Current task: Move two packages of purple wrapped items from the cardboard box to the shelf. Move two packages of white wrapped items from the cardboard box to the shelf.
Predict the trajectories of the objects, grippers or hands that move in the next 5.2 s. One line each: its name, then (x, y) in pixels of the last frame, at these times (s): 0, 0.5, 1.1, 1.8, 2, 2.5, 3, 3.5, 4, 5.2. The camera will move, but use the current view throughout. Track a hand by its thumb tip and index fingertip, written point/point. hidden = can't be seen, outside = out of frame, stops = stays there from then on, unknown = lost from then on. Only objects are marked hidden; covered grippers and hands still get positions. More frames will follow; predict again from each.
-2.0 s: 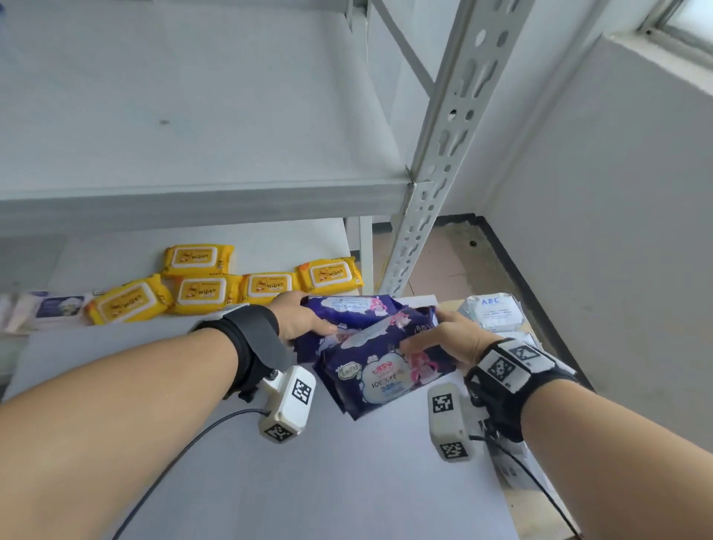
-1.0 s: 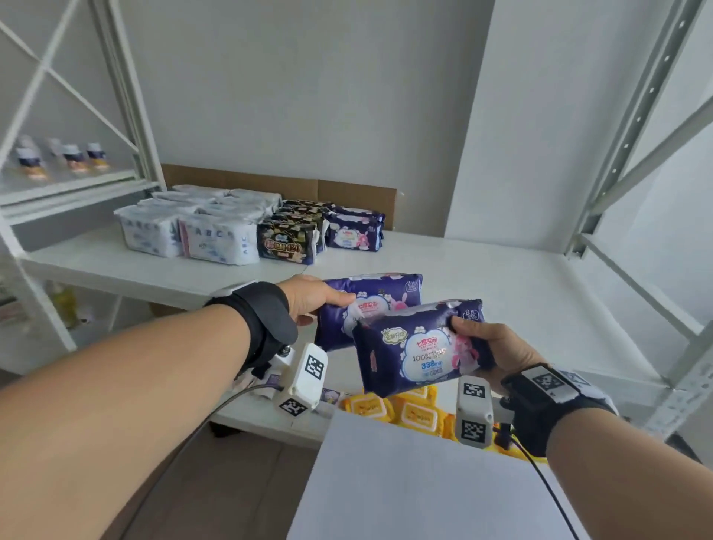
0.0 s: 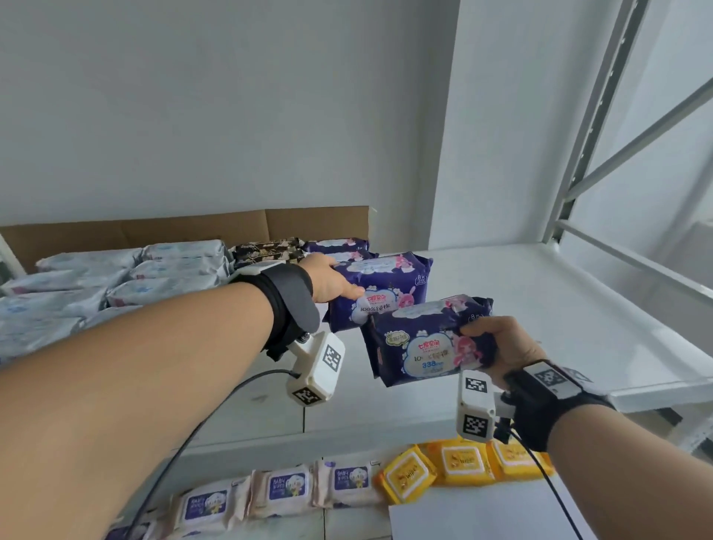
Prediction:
purple wrapped package: (381, 287) (364, 264) (355, 269) (349, 275) stops
purple wrapped package: (429, 340) (390, 301) (361, 309) (352, 307) stops
left hand: (368, 288)/(336, 263) (345, 265)/(332, 258) (333, 279)/(321, 265) (335, 295)/(327, 269) (338, 291)/(329, 269) (415, 294)/(403, 272) outside outside outside outside
right hand: (460, 333)/(443, 321) (425, 303)/(411, 289) (396, 310)/(386, 282) (358, 315)/(362, 303) (364, 317)/(371, 302) (451, 335)/(464, 312) outside outside outside outside

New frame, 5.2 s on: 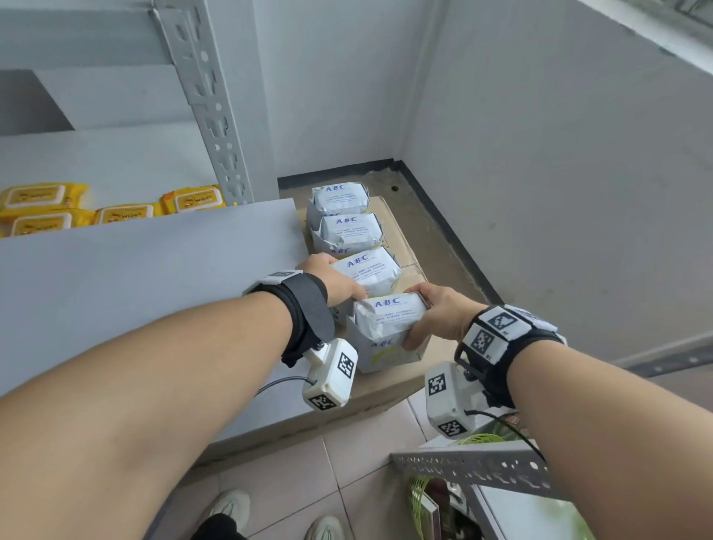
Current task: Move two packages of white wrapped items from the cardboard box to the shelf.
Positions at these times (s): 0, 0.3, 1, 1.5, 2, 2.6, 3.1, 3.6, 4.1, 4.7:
white ABC package: (365, 274) (307, 187) hidden hidden hidden outside outside outside hidden hidden
white ABC package: (387, 327) (342, 248) hidden hidden outside outside outside outside stops
left hand: (367, 293)/(344, 269) (302, 193)/(282, 202) unknown
right hand: (406, 350)/(397, 307) (361, 250)/(343, 229) unknown

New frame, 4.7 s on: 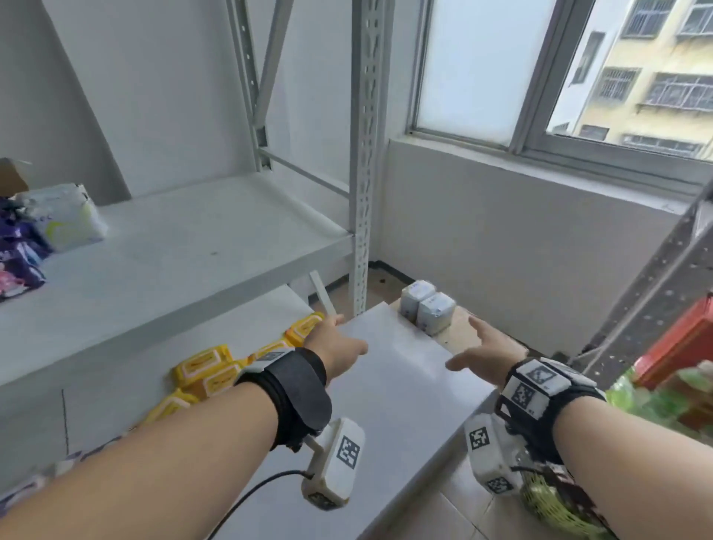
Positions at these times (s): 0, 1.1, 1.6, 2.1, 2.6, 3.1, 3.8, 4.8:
white ABC package: (417, 298) (417, 298) (415, 291) (378, 256) (234, 251) outside outside (82, 194)
white ABC package: (436, 313) (434, 309) (439, 311) (425, 263) (310, 228) (53, 292) (35, 232) (80, 234)
left hand: (366, 344)/(342, 315) (422, 299)/(397, 286) (426, 297)/(405, 289) (390, 255)/(375, 259) (243, 213)/(215, 245) outside outside (51, 189)/(41, 186)
right hand: (447, 367)/(467, 320) (445, 318)/(438, 290) (446, 321)/(441, 301) (434, 252)/(418, 259) (319, 198)/(303, 216) (22, 260)/(44, 266) (58, 242)/(34, 206) (103, 247)/(89, 216)

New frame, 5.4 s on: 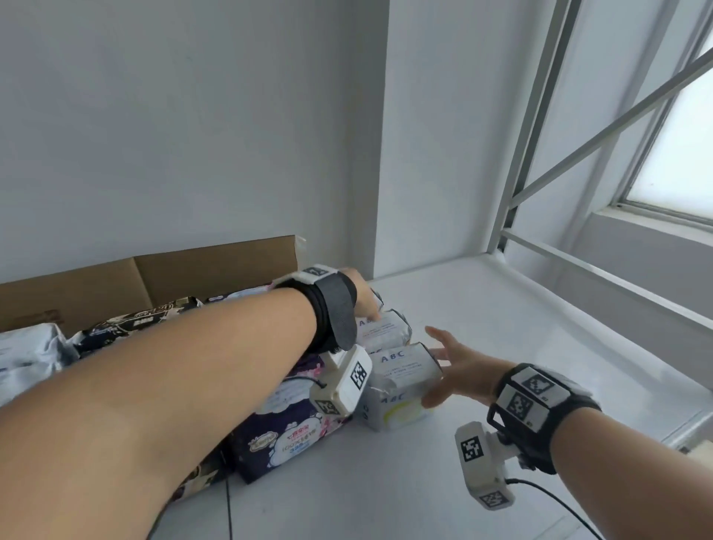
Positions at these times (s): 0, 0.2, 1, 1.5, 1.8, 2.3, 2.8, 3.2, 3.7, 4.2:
white ABC package: (399, 385) (399, 385) (392, 380) (348, 388) stops
left hand: (382, 314)/(357, 300) (374, 293)/(347, 282) (359, 303)/(334, 295) (275, 294)/(258, 281) (270, 316)/(255, 300) (268, 326)/(260, 305) (174, 310)/(165, 294) (164, 342)/(163, 320) (100, 323)/(90, 304) (6, 370)/(6, 351)
right hand: (428, 409)/(423, 332) (430, 418)/(424, 333) (418, 408)/(405, 339) (303, 419)/(298, 312) (274, 442)/(271, 337) (259, 426)/(273, 335) (154, 482)/(160, 360) (127, 473)/(147, 372) outside/(56, 385) outside

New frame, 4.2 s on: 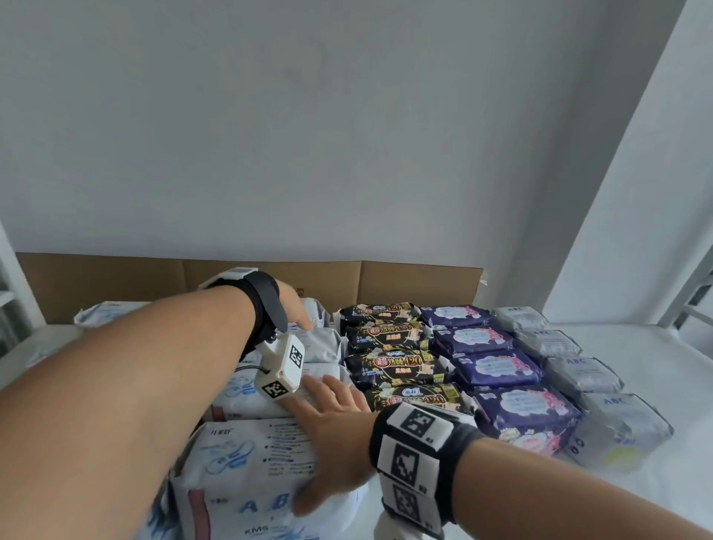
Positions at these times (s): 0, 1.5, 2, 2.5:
left hand: (310, 327)/(293, 312) (132, 345)/(123, 314) (155, 347)/(161, 326) (150, 356)/(157, 331)
right hand: (291, 508)/(274, 389) outside/(13, 454) outside/(17, 433) outside/(22, 428)

